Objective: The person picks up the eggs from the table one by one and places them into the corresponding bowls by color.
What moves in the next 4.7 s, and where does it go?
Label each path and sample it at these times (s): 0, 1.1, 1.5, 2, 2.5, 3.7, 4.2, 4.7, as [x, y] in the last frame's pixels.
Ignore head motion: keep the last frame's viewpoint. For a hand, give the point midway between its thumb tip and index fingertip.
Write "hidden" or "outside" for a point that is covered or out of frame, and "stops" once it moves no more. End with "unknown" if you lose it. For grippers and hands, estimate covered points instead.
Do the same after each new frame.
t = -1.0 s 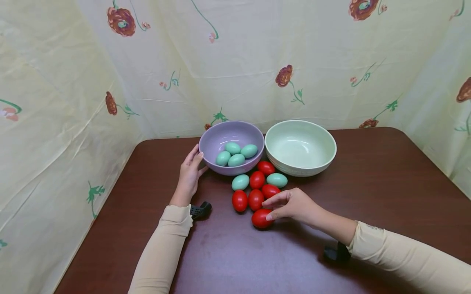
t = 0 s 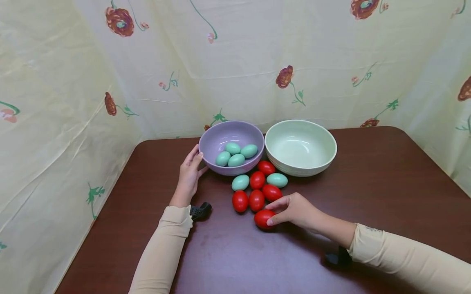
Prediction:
red egg: [265, 220] [269, 196] [269, 185] [270, 175] [269, 164] [282, 142] stops
right hand: [264, 216] [269, 193] [270, 181] [271, 171] [271, 160] [284, 138] stops

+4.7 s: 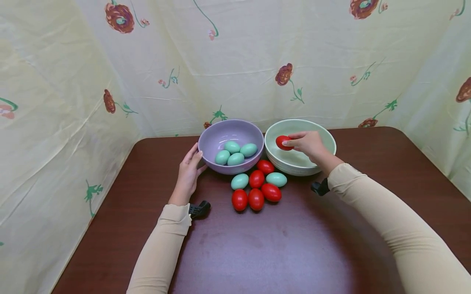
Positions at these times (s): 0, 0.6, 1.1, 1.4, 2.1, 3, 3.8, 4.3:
right hand: [285, 139] [285, 143] [284, 145] [284, 146] [285, 135] [278, 159] [275, 175] [273, 182]

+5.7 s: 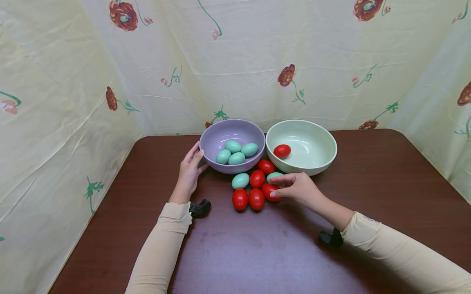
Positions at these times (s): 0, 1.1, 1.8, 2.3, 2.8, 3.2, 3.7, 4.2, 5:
red egg: [272, 192] [272, 193] [272, 193] [273, 189] [274, 182] [275, 180] [277, 177] [278, 172] [280, 163]
right hand: [269, 187] [271, 192] [271, 190] [272, 186] [274, 178] [274, 176] [277, 173] [277, 168] [281, 158]

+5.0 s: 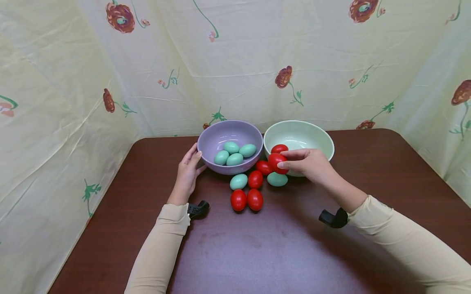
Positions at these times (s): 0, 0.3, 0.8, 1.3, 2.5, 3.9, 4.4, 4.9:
red egg: [278, 163] [281, 160] [286, 154] [290, 149] [298, 142] [295, 143] [295, 146] [293, 149]
right hand: [278, 158] [282, 154] [287, 148] [291, 143] [299, 138] [296, 140] [296, 142] [294, 144]

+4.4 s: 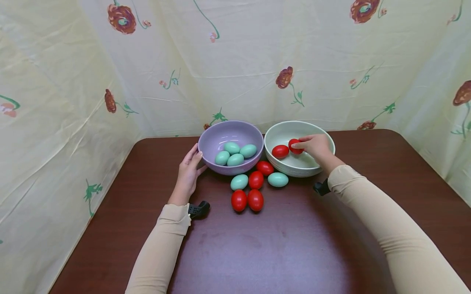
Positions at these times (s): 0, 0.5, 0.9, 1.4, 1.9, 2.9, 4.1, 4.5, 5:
right hand: [296, 142] [295, 145] [297, 138] [294, 152] [296, 180] [287, 184] [276, 180] [272, 180] [270, 180]

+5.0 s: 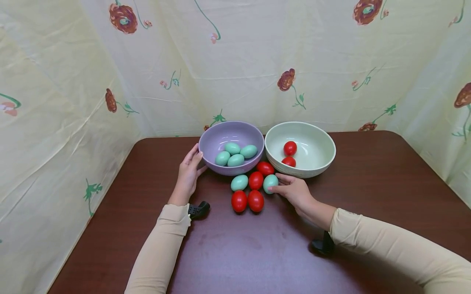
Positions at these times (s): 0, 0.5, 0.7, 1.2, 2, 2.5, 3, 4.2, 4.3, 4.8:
mint green egg: [271, 184] [271, 184] [270, 184] [271, 180] [262, 158] [250, 145] [237, 142] [215, 138] [215, 138] [214, 143]
right hand: [271, 181] [269, 181] [270, 181] [271, 177] [262, 154] [250, 141] [238, 137] [212, 134] [212, 135] [211, 140]

